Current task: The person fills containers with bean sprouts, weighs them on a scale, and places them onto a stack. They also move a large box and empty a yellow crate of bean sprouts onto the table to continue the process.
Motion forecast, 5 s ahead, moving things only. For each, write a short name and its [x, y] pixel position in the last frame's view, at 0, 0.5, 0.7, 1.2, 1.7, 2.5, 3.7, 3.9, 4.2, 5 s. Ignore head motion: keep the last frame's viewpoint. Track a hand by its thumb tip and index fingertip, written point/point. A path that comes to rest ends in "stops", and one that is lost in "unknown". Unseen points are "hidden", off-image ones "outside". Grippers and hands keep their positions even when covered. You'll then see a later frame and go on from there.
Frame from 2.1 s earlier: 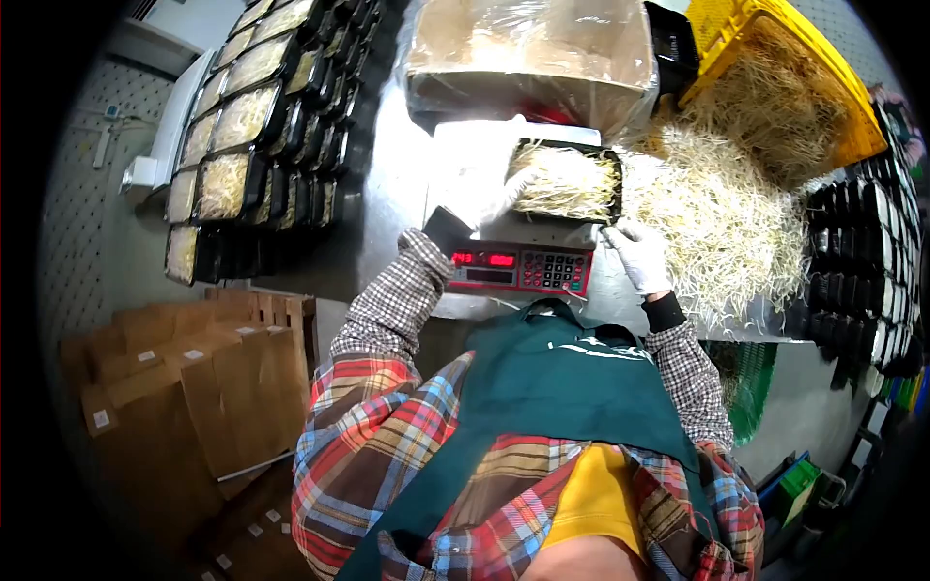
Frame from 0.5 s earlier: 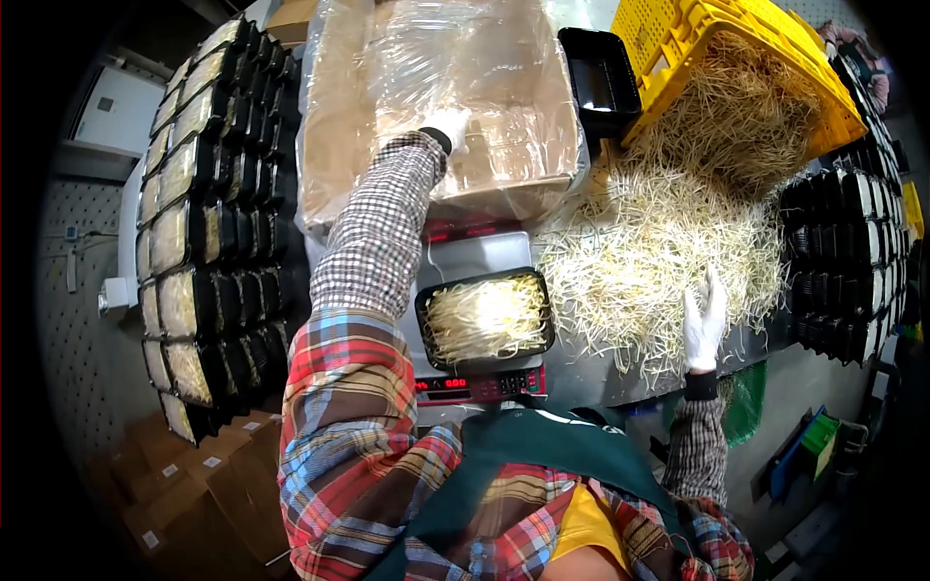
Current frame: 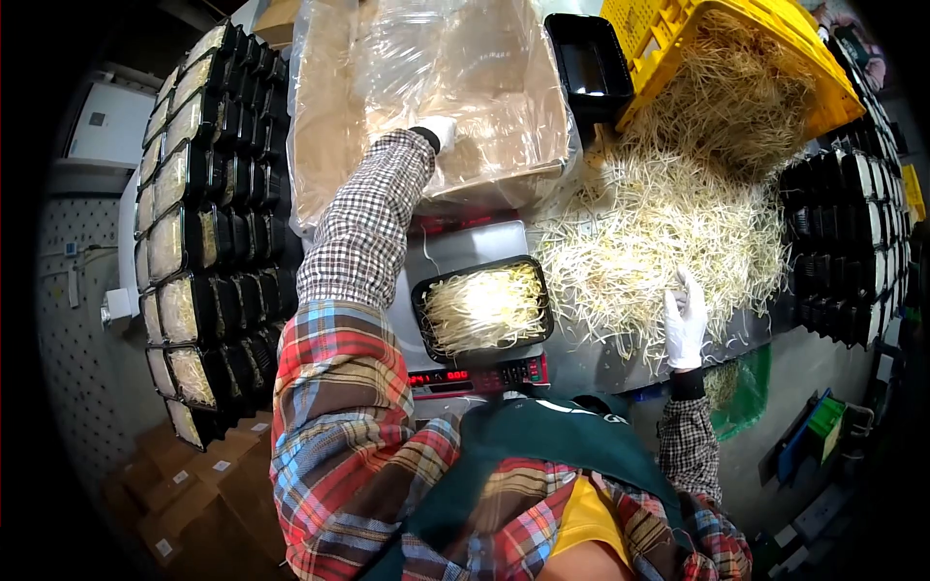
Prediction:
black plastic tray of bean sprouts: [482, 308] [482, 308] [482, 308] [482, 308] [482, 308] [487, 317] [294, 394] stops
clear plastic lid: hidden hidden [437, 91] [436, 130] [476, 325] [487, 312] [293, 394] stops
left hand: [449, 155]/[452, 147] [463, 151]/[455, 138] [453, 141]/[446, 111] [401, 111]/[413, 97] [417, 312]/[418, 292] [427, 303]/[431, 299] [292, 395]/[286, 391] [282, 403]/[289, 411] [391, 394]/[351, 397] [689, 167]/[706, 143]
right hand: [667, 294]/[682, 269] [665, 315]/[681, 291] [663, 322]/[678, 297] [657, 274]/[679, 238] [533, 279]/[526, 254] [522, 272]/[526, 249] [473, 406]/[466, 389] [541, 378]/[536, 358] [658, 342]/[697, 302] [700, 194]/[722, 145]

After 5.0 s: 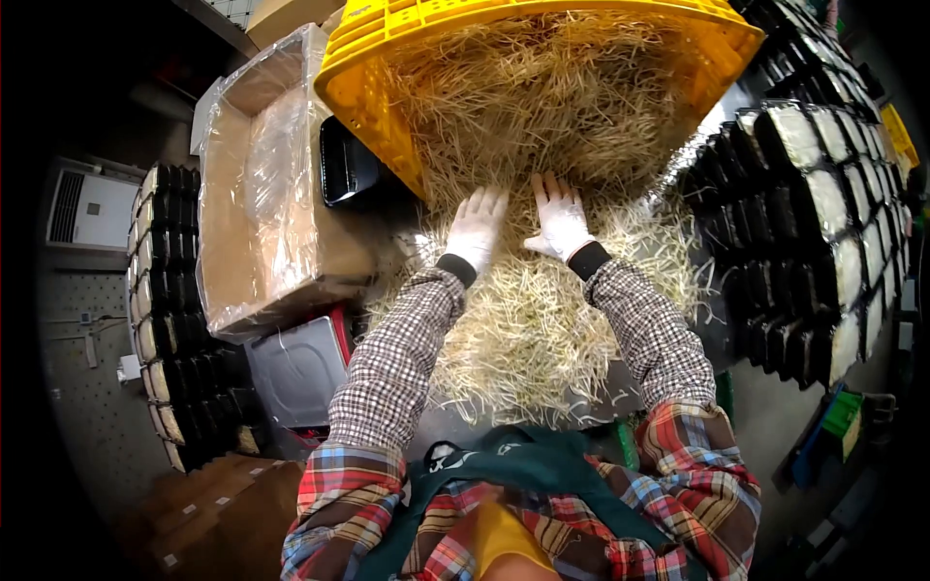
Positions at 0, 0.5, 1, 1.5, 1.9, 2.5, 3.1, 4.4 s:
handful of bean sprouts: hidden hidden hidden hidden hidden hidden [448, 310] [461, 358]
left hand: [492, 220]/[505, 185] [511, 219]/[516, 209] [550, 309]/[547, 261] [494, 253]/[502, 225] [478, 284]/[490, 241] [462, 277]/[451, 225] [442, 327]/[434, 279] [448, 389]/[430, 328]
right hand: [525, 242]/[540, 175] [566, 220]/[537, 188] [591, 300]/[567, 247] [557, 265]/[529, 221] [570, 284]/[540, 240] [488, 283]/[467, 227] [480, 317]/[451, 272] [504, 383]/[465, 327]

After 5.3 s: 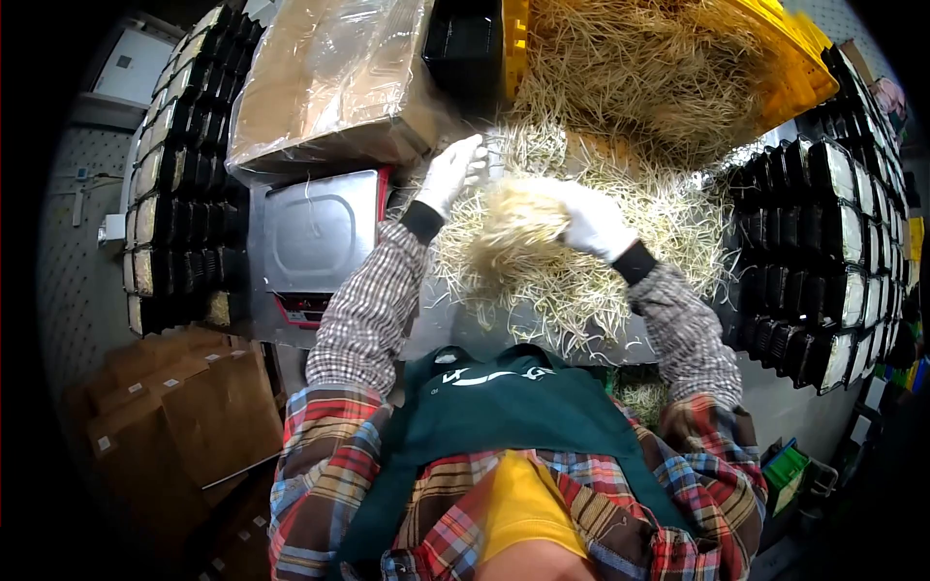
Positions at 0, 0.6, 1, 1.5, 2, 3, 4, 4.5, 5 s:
black plastic tray: [465, 31] [465, 31] [465, 31] [465, 31] [465, 31] [469, 30] [420, 208] [309, 241] [292, 250]
handful of bean sprouts: [520, 218] [512, 218] [544, 243] [506, 188] [470, 229] [523, 176] [397, 220] [286, 255] [265, 262]
left hand: [482, 151]/[485, 143] [492, 228]/[493, 195] [512, 234]/[514, 227] [457, 257]/[451, 211] [478, 257]/[484, 256] outside [354, 213]/[357, 164] [296, 279]/[269, 227] [259, 282]/[252, 238]
right hand: [567, 218]/[537, 185] [541, 229]/[532, 177] [584, 237]/[575, 219] [540, 208]/[537, 170] [480, 281]/[474, 202] [520, 207]/[540, 166] [408, 212]/[385, 181] [287, 253]/[272, 236] [288, 268]/[249, 239]

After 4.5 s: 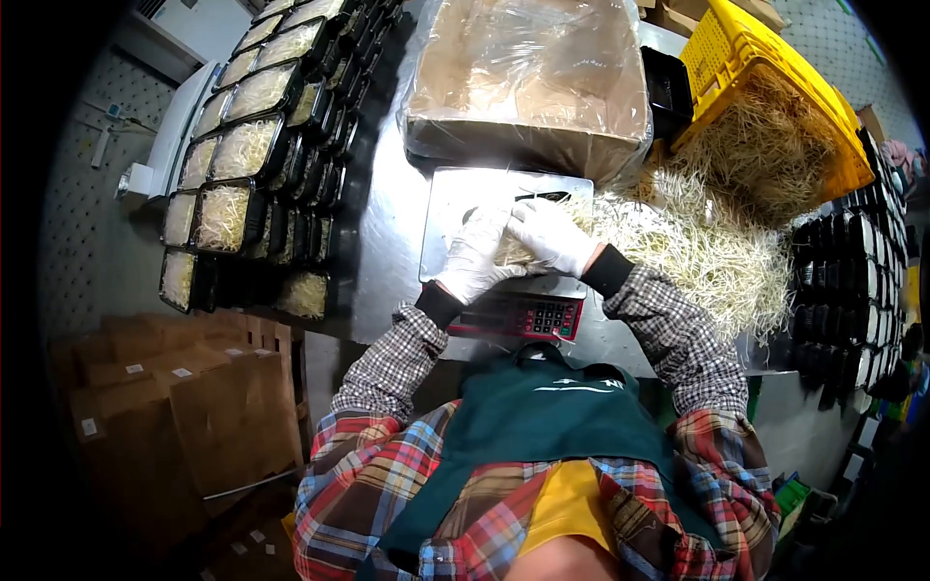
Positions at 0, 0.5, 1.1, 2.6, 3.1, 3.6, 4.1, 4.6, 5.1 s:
black plastic tray: [523, 232] [522, 236] [531, 228] [533, 231] [541, 233] [530, 235] [541, 233] [525, 236] [524, 268]
handful of bean sprouts: [520, 240] [518, 239] [541, 231] [545, 233] [542, 234] [544, 233] [547, 232] [542, 239] [549, 267]
left hand: [523, 269]/[513, 202] [475, 265]/[490, 208] [525, 247]/[521, 207] [543, 257]/[532, 197] [514, 266]/[519, 210] [559, 254]/[555, 210] [538, 250]/[528, 203] [542, 227]/[533, 197] [537, 270]/[532, 231]
right hand: [516, 238]/[500, 214] [558, 254]/[529, 206] [573, 226]/[558, 190] [573, 220]/[562, 202] [677, 230]/[673, 207] [588, 241]/[584, 229] [655, 195]/[653, 185] [551, 225]/[543, 206] [494, 229]/[496, 227]

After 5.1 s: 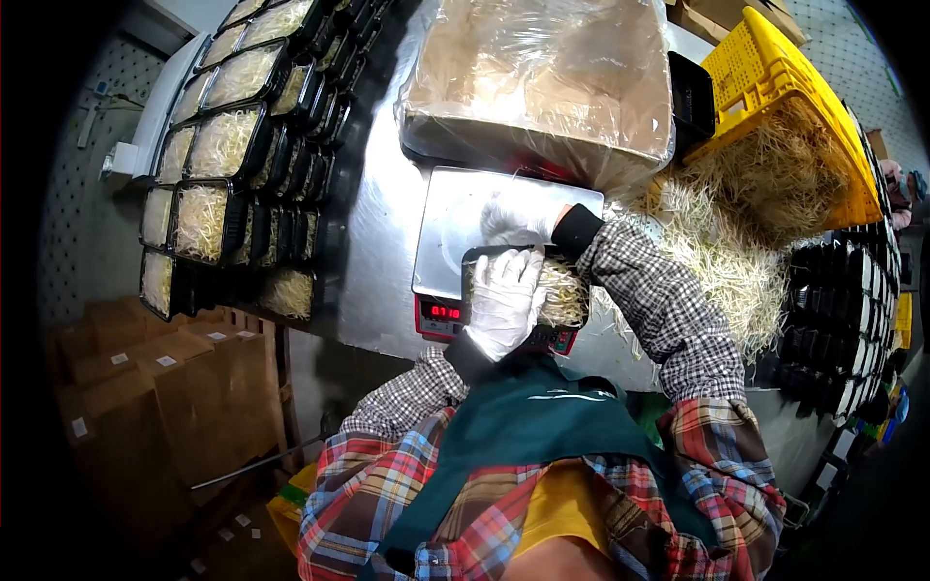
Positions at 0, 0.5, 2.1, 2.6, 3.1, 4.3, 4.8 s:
black plastic tray: [526, 288] [537, 250] [532, 260] [532, 260] [532, 260] [536, 264] [507, 264]
clear plastic lid: hidden hidden hidden [483, 85] [554, 252] [536, 262] [506, 263]
handful of bean sprouts: [552, 289] [564, 253] [532, 260] [532, 260] [532, 260] [538, 260] [509, 255]
left hand: [540, 294]/[539, 253] [555, 254]/[552, 207] [500, 60]/[491, 54] [464, 43]/[468, 44] [523, 240]/[503, 169] [521, 227]/[514, 195] [449, 284]/[448, 275]
right hand: [497, 245]/[499, 242] [648, 235]/[644, 219] [679, 257]/[682, 239] [689, 252]/[690, 239] [628, 244]/[642, 203] [577, 267]/[589, 255] [551, 272]/[564, 249]

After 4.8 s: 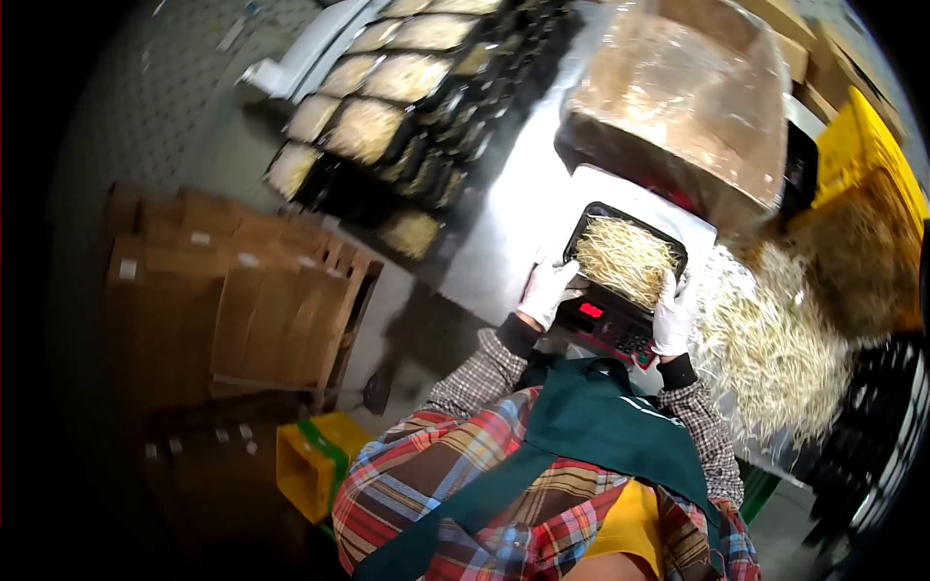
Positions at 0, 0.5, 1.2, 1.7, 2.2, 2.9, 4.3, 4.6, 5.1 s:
black plastic tray: [625, 259] [405, 231] stops
clear plastic lid: [625, 257] [404, 229] stops
handful of bean sprouts: [625, 259] [409, 239] hidden hidden hidden hidden hidden hidden hidden
handful of bean sprouts: hidden hidden hidden hidden hidden [869, 313] [797, 343] [806, 326] [784, 351]
left hand: [571, 260]/[570, 255] [366, 231]/[369, 237] [531, 203]/[491, 180] [780, 309]/[786, 259] [840, 334]/[863, 305] [874, 319]/[885, 294] [780, 361]/[793, 316] [794, 337]/[805, 298] [759, 372]/[785, 320]
right hand: [662, 273]/[676, 259] [509, 303]/[513, 261] [756, 390]/[795, 390] [836, 409]/[840, 430] [867, 344]/[870, 358] [875, 333]/[875, 319] [801, 370]/[808, 317] [812, 351]/[818, 299] [788, 391]/[801, 329]

